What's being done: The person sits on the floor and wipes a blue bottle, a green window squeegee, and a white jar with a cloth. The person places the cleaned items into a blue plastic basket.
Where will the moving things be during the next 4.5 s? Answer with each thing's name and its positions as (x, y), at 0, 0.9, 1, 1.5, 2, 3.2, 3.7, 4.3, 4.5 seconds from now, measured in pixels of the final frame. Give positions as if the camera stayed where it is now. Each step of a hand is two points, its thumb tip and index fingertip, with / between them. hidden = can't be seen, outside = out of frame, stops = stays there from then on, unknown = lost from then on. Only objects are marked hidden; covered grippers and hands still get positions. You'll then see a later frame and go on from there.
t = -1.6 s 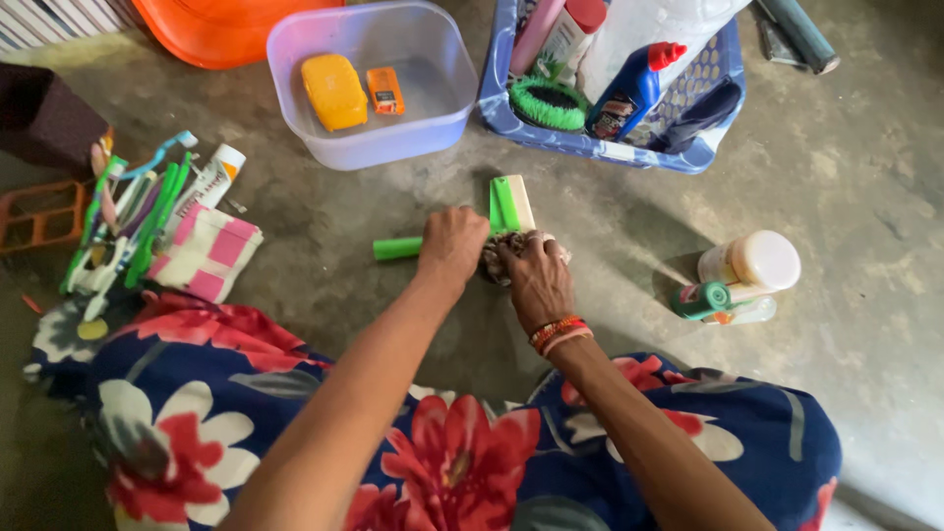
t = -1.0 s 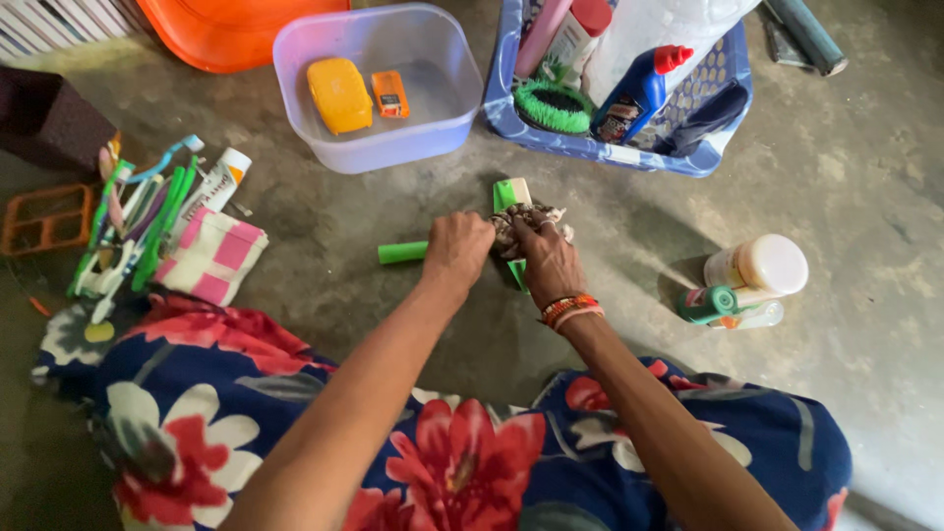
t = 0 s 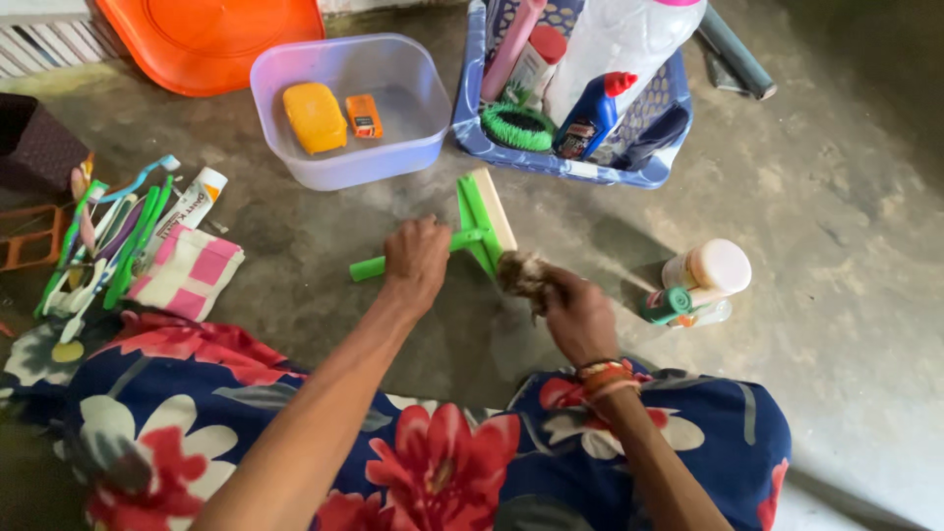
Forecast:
green window squeegee: (460, 240) (546, 160) (543, 160) (540, 139) (506, 160) (496, 168) (499, 159) (539, 187) (535, 194)
brown patterned cloth: (522, 276) (536, 198) (532, 198) (535, 185) (565, 186) (557, 210) (654, 163) (647, 132) (685, 116)
left hand: (439, 248)/(440, 240) (539, 180)/(522, 109) (529, 170)/(508, 115) (535, 155)/(497, 99) (497, 143)/(459, 117) (485, 133)/(456, 125) (425, 133)/(428, 143) (487, 187)/(503, 210) (483, 193)/(500, 220)
right hand: (546, 287)/(544, 268) (518, 213)/(537, 173) (518, 219)/(536, 186) (512, 200)/(540, 160) (539, 214)/(576, 179) (527, 236)/(562, 206) (727, 135)/(640, 147) (643, 89)/(616, 103) (687, 76)/(643, 112)

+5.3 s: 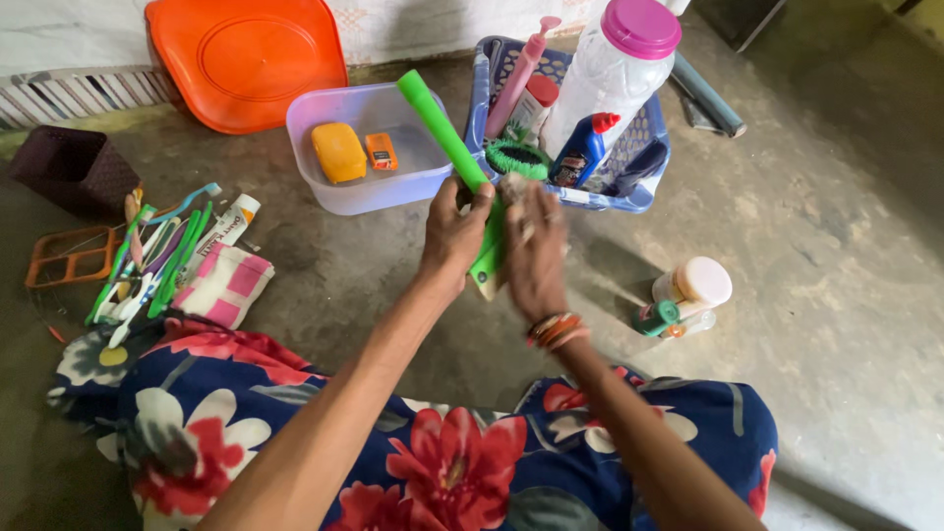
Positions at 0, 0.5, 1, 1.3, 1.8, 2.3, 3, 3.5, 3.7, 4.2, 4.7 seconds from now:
green window squeegee: (475, 180) (471, 199) (494, 192) (526, 150) (524, 219) (468, 202) (504, 213) (478, 193) (502, 207) (498, 185) (499, 189)
brown patterned cloth: (515, 192) (538, 180) (546, 197) (537, 165) (562, 173) (515, 264) (505, 100) (546, 197) (519, 158) (539, 179) (536, 182)
left hand: (488, 189)/(484, 186) (468, 187)/(474, 189) (503, 200)/(493, 185) (514, 239)/(509, 213) (500, 249)/(512, 217) (471, 216)/(471, 183) (504, 235)/(505, 217) (482, 216)/(483, 193) (508, 222)/(506, 198) (499, 209)/(500, 184) (502, 213)/(506, 188)
right hand: (516, 209)/(523, 185) (549, 203)/(547, 158) (623, 161)/(588, 124) (524, 183)/(540, 162) (596, 124)/(568, 136) (524, 238)/(511, 238) (501, 137)/(513, 88) (572, 205)/(564, 160) (532, 180)/(524, 135) (554, 207)/(545, 166) (540, 199)/(537, 170)

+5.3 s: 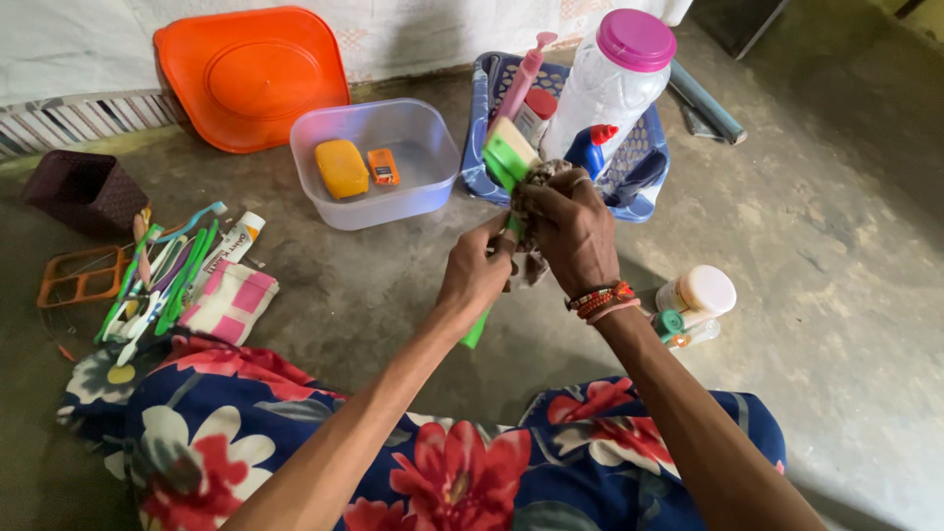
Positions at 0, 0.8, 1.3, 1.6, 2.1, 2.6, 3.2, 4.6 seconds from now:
green window squeegee: (515, 207) (494, 221) (494, 217) (500, 219) (522, 213) (533, 219) (534, 202) (478, 160)
brown patterned cloth: (537, 207) (525, 186) (553, 236) (545, 230) (548, 256) (560, 222) (570, 165) (497, 190)
left hand: (512, 234)/(517, 211) (502, 241)/(486, 217) (494, 248)/(481, 218) (501, 246)/(487, 218) (515, 243)/(513, 208) (529, 250)/(529, 217) (529, 233)/(520, 190) (493, 185)/(485, 167)
right hand: (528, 210)/(523, 185) (539, 204)/(525, 175) (554, 243)/(546, 227) (552, 220)/(549, 183) (577, 242)/(567, 211) (563, 224)/(562, 192) (586, 205)/(578, 159) (511, 192)/(494, 183)

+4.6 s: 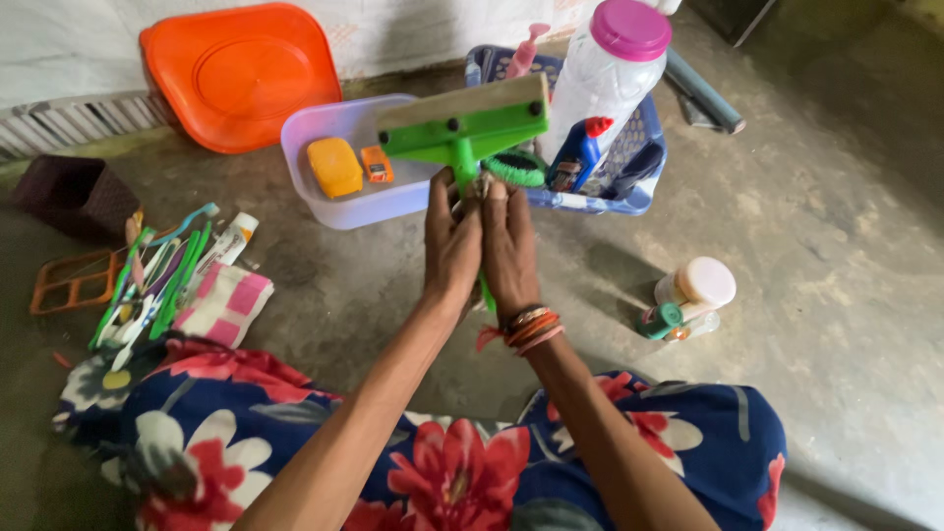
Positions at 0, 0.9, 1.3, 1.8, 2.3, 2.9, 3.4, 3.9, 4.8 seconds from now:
green window squeegee: (465, 162) (494, 209) (460, 156) (486, 163) (622, 177) (601, 177) (640, 173) (657, 126) (662, 141)
brown patterned cloth: (484, 192) (552, 160) (558, 241) (502, 299) stops
left hand: (480, 187)/(473, 168) (498, 215)/(497, 195) (465, 169)/(453, 156) (489, 164)/(494, 162) (590, 215)/(597, 232) (604, 226)/(597, 215) (595, 212)/(606, 174) (592, 253)/(575, 210) (600, 260)/(584, 219)
right hand: (498, 193)/(482, 185) (588, 151)/(586, 121) (581, 204)/(579, 203) (517, 261)/(523, 235) (672, 198)/(700, 187) (676, 226)/(724, 200) (711, 182)/(721, 165) (680, 125)/(689, 111) (660, 156)/(698, 112)

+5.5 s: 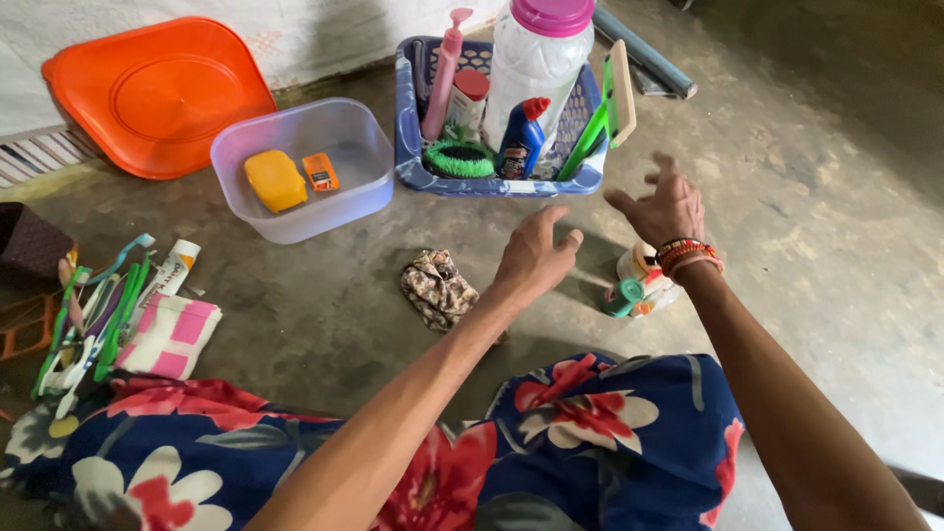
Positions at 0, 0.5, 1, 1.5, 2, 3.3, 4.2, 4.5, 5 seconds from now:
brown patterned cloth: (441, 291) (441, 291) (441, 291) (441, 291) (472, 275) (476, 244) (483, 230) stops
white jar with pale lid: (642, 264) (642, 264) (642, 252) (493, 247) (471, 241) hidden hidden hidden hidden
blue bottle with red cap: (521, 140) (521, 140) (521, 140) (521, 140) (521, 140) (521, 140) (501, 133) (502, 131) (511, 133)
left hand: (577, 235)/(560, 208) (572, 246)/(557, 222) (555, 255)/(541, 231) (481, 262)/(466, 228) (458, 257)/(445, 256) (460, 268)/(463, 203) (470, 273)/(467, 209) stops
right hand: (608, 198)/(657, 158) (609, 289)/(625, 264) (622, 248)/(666, 222) (501, 254)/(523, 230) (494, 271)/(491, 259) (481, 205)/(494, 192) (497, 151)/(522, 149) (491, 150)/(518, 157) (495, 150)/(526, 161)

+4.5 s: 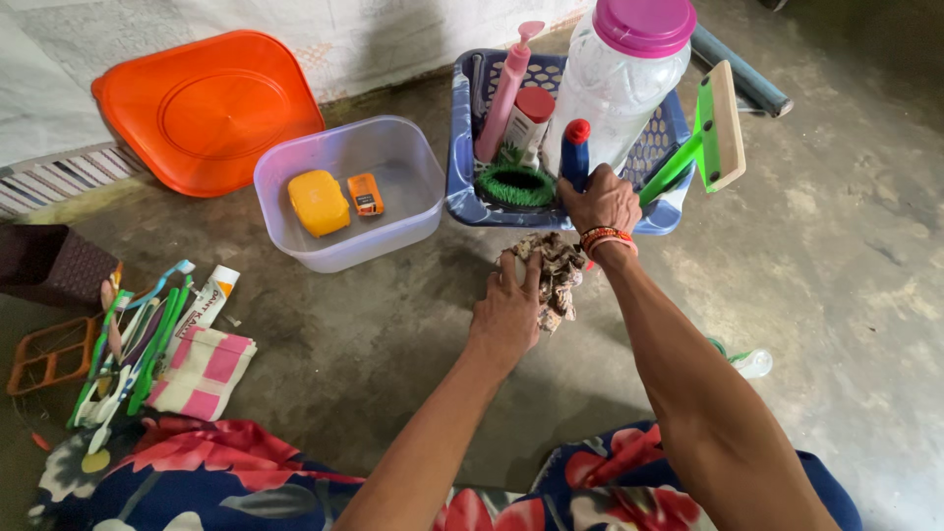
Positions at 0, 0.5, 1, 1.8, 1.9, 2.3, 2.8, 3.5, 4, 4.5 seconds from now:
blue bottle with red cap: (575, 162) (586, 165) (645, 166) (645, 159) (644, 159) (641, 163) (636, 165) stops
green scrub brush: (515, 186) (515, 186) (515, 186) (515, 186) (515, 186) (515, 186) (515, 186) (515, 186) (506, 181) (547, 192)
right hand: (560, 183)/(591, 190) (565, 184)/(600, 195) (614, 185)/(642, 208) (604, 197)/(643, 203) (605, 196)/(644, 201) (603, 195)/(644, 206) (604, 196)/(641, 210) (610, 189)/(645, 195) (478, 199)/(471, 192) (524, 213)/(530, 218)

